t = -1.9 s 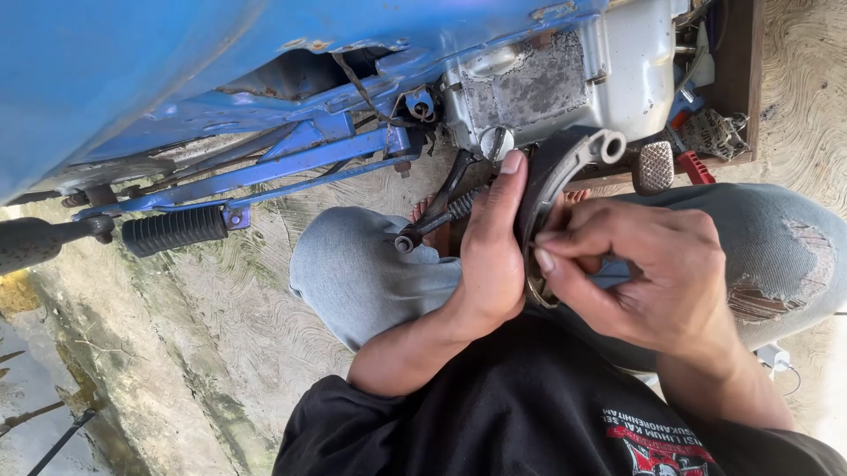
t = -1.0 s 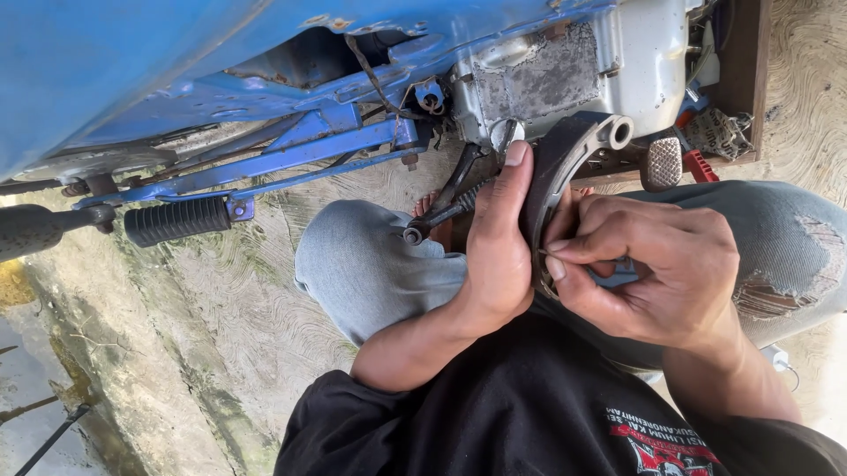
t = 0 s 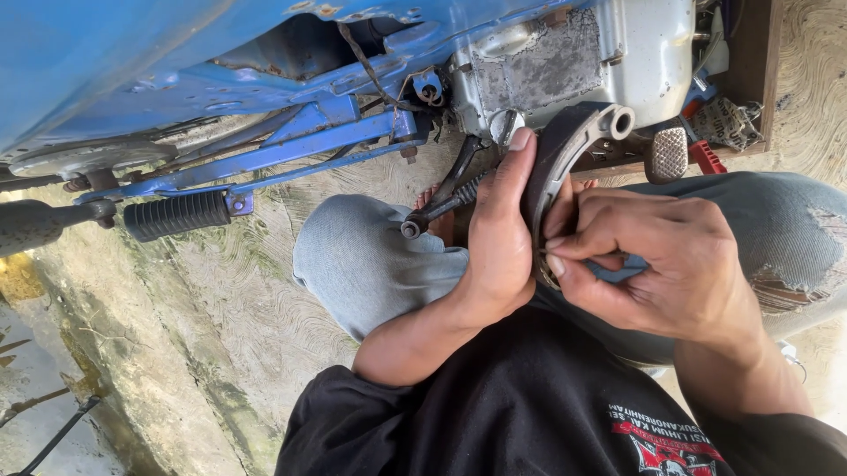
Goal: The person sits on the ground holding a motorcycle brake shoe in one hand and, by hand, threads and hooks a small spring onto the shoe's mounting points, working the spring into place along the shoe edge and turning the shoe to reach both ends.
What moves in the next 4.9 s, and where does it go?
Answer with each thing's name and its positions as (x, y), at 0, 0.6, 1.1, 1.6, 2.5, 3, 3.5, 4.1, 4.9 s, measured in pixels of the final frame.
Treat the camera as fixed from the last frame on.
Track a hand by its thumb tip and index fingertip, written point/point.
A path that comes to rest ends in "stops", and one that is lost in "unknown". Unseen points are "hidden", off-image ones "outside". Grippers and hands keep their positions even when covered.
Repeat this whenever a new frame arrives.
curved metal brake shoe: (548, 173) (540, 170) (542, 171) (538, 168) (540, 169) (547, 172) (574, 188) (576, 189) (566, 189)
small thin spring: (543, 251) (543, 271) (546, 273) (544, 272) (543, 271) (538, 248) (576, 218) (572, 225) (574, 206)
left hand: (518, 138)/(559, 210) (509, 131)/(538, 230) (511, 133)/(540, 225) (510, 125)/(527, 221) (512, 132)/(534, 225) (516, 138)/(550, 217) (540, 160)/(596, 189) (541, 166)/(596, 201) (530, 166)/(587, 201)
right hand: (561, 264)/(575, 260) (554, 289)/(578, 283) (559, 288)/(581, 286) (561, 292)/(576, 279) (557, 288)/(571, 281) (550, 261)/(575, 258) (588, 224)/(613, 233) (581, 233)/(607, 239) (580, 214)/(602, 217)

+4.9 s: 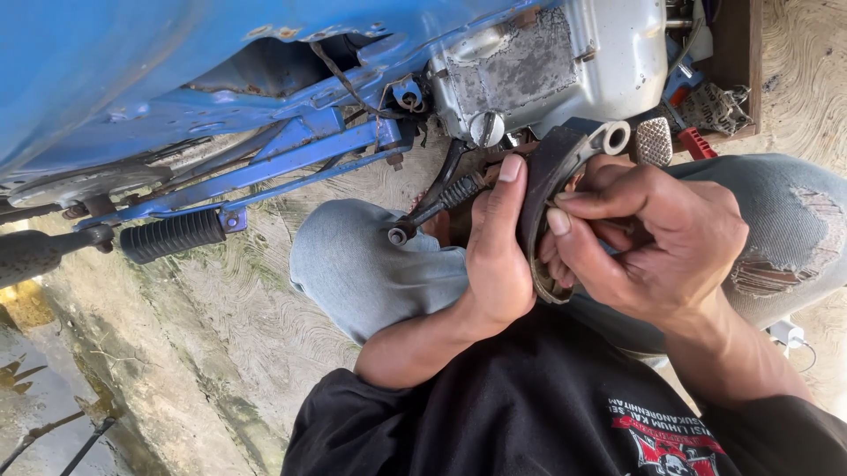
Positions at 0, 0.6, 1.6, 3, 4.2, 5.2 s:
curved metal brake shoe: (543, 188) (539, 185) (540, 186) (530, 175) (508, 165) (463, 194)
small thin spring: (551, 204) (570, 163) (563, 188) (534, 214) (512, 242) (588, 210)
left hand: (506, 167)/(564, 198) (501, 170)/(549, 237) (499, 179)/(544, 247) (496, 178)/(523, 171) (471, 143)/(515, 216) (429, 121)/(471, 202)
right hand: (558, 211)/(578, 213) (579, 173)/(605, 183) (573, 188)/(598, 203) (544, 224)/(562, 221) (526, 250)/(548, 255) (592, 203)/(610, 192)

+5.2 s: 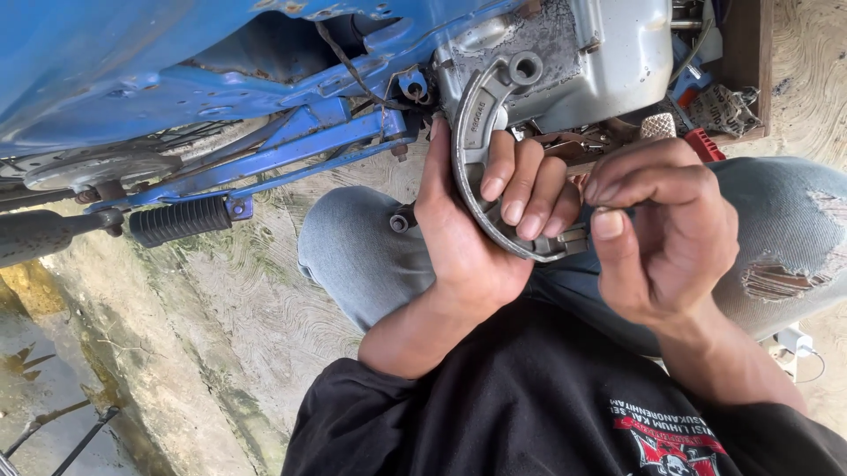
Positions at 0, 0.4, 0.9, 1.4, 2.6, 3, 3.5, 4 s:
curved metal brake shoe: (474, 189) (484, 191) (661, 214) (594, 280) (560, 221) (562, 217) stops
small thin spring: (600, 209) (620, 209) hidden hidden (592, 245) (593, 235) (599, 218) (594, 244)
left hand: (442, 116)/(482, 197) (448, 122)/(494, 192) (540, 167)/(570, 239) (659, 314)/(625, 273) (576, 171)/(549, 210) (568, 177)/(545, 208) (566, 180)/(540, 210) (568, 183)/(542, 203)
right hand: (603, 202)/(622, 192) (628, 209)/(646, 198) outside/(843, 144) (630, 266)/(624, 249) (597, 238)/(606, 233) (595, 231)/(607, 222) (608, 214)/(620, 215) (604, 238)/(620, 231)

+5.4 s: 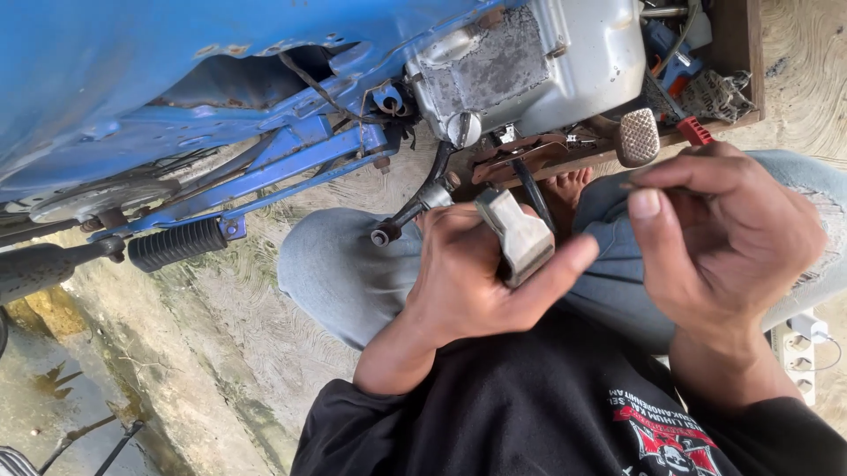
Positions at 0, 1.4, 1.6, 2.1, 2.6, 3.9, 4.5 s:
curved metal brake shoe: (516, 238) (544, 239) (543, 238) (531, 230) (540, 234) (497, 246) (477, 254)
small thin spring: (627, 185) (556, 263) (558, 255) (546, 245) (556, 247) (536, 285) (528, 301)
left hand: (580, 244)/(542, 254) (507, 224)/(552, 288) (508, 224)/(551, 286) (491, 202)/(561, 258) (502, 205)/(568, 263) (465, 282)/(522, 288) (443, 303)/(523, 296)
right hand: (637, 190)/(647, 185) (562, 264)/(587, 268) (561, 256)/(586, 261) (552, 249)/(581, 254) (562, 248)/(587, 260) (550, 282)/(567, 293) (539, 299)/(557, 308)

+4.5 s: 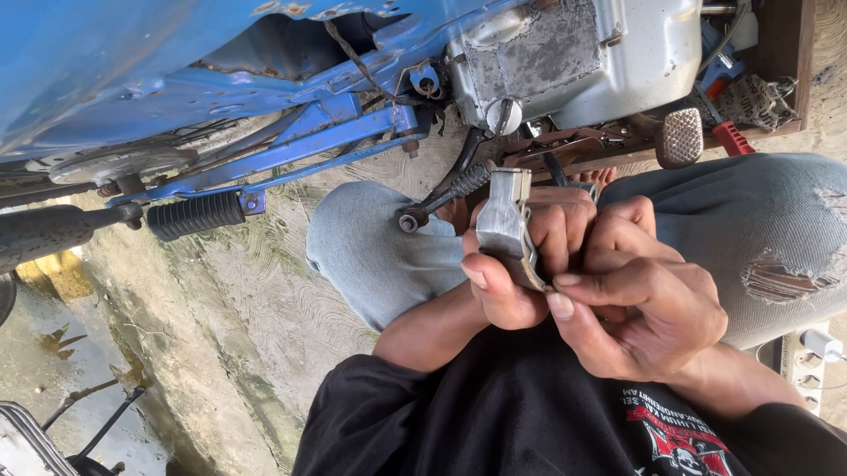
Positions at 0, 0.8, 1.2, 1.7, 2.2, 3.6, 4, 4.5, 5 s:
curved metal brake shoe: (506, 231) (507, 221) (508, 223) (523, 235) (509, 231) (441, 263) (459, 229) (448, 222) (462, 218)
left hand: (472, 275)/(546, 280) (478, 252)/(539, 273) (481, 256)/(541, 276) (533, 276)/(546, 264) (495, 261)/(541, 275) (385, 290)/(490, 268) (394, 185)/(487, 247) (398, 158)/(468, 240) (406, 158)/(485, 238)
right hand: (560, 286)/(579, 295) (558, 280)/(577, 288) (558, 283)/(581, 292) (564, 268)/(589, 276) (551, 279)/(577, 290) (543, 283)/(566, 281) (559, 279)/(578, 277) (552, 285)/(571, 290) (539, 286)/(552, 287)

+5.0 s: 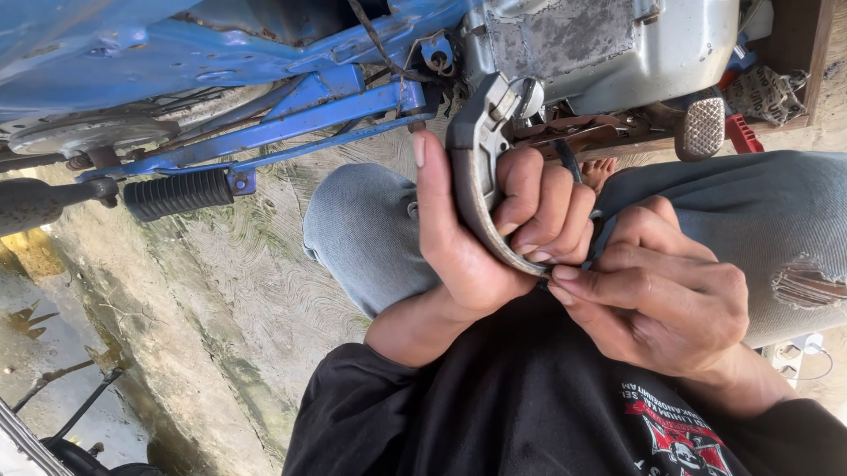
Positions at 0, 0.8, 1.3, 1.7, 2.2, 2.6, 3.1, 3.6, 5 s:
curved metal brake shoe: (476, 205) (494, 204) (465, 206) (456, 210) (473, 207) (472, 202) (476, 202) (478, 199) (460, 206)
small thin spring: (547, 276) (554, 271) (557, 270) (564, 279) (554, 279) (551, 274) (556, 273) (559, 267) (571, 272)
left hand: (417, 137)/(500, 227) (434, 149)/(516, 228) (407, 126)/(482, 220) (412, 107)/(463, 212) (433, 105)/(483, 208) (423, 105)/(482, 208) (424, 110)/(491, 209) (428, 109)/(493, 206) (419, 101)/(465, 199)
right hand: (550, 279)/(564, 281) (558, 274)/(575, 280) (558, 270)/(578, 276) (566, 279)/(586, 284) (556, 277)/(577, 291) (555, 275)/(573, 284) (557, 276)/(576, 285) (560, 268)/(580, 274) (575, 266)/(581, 258)

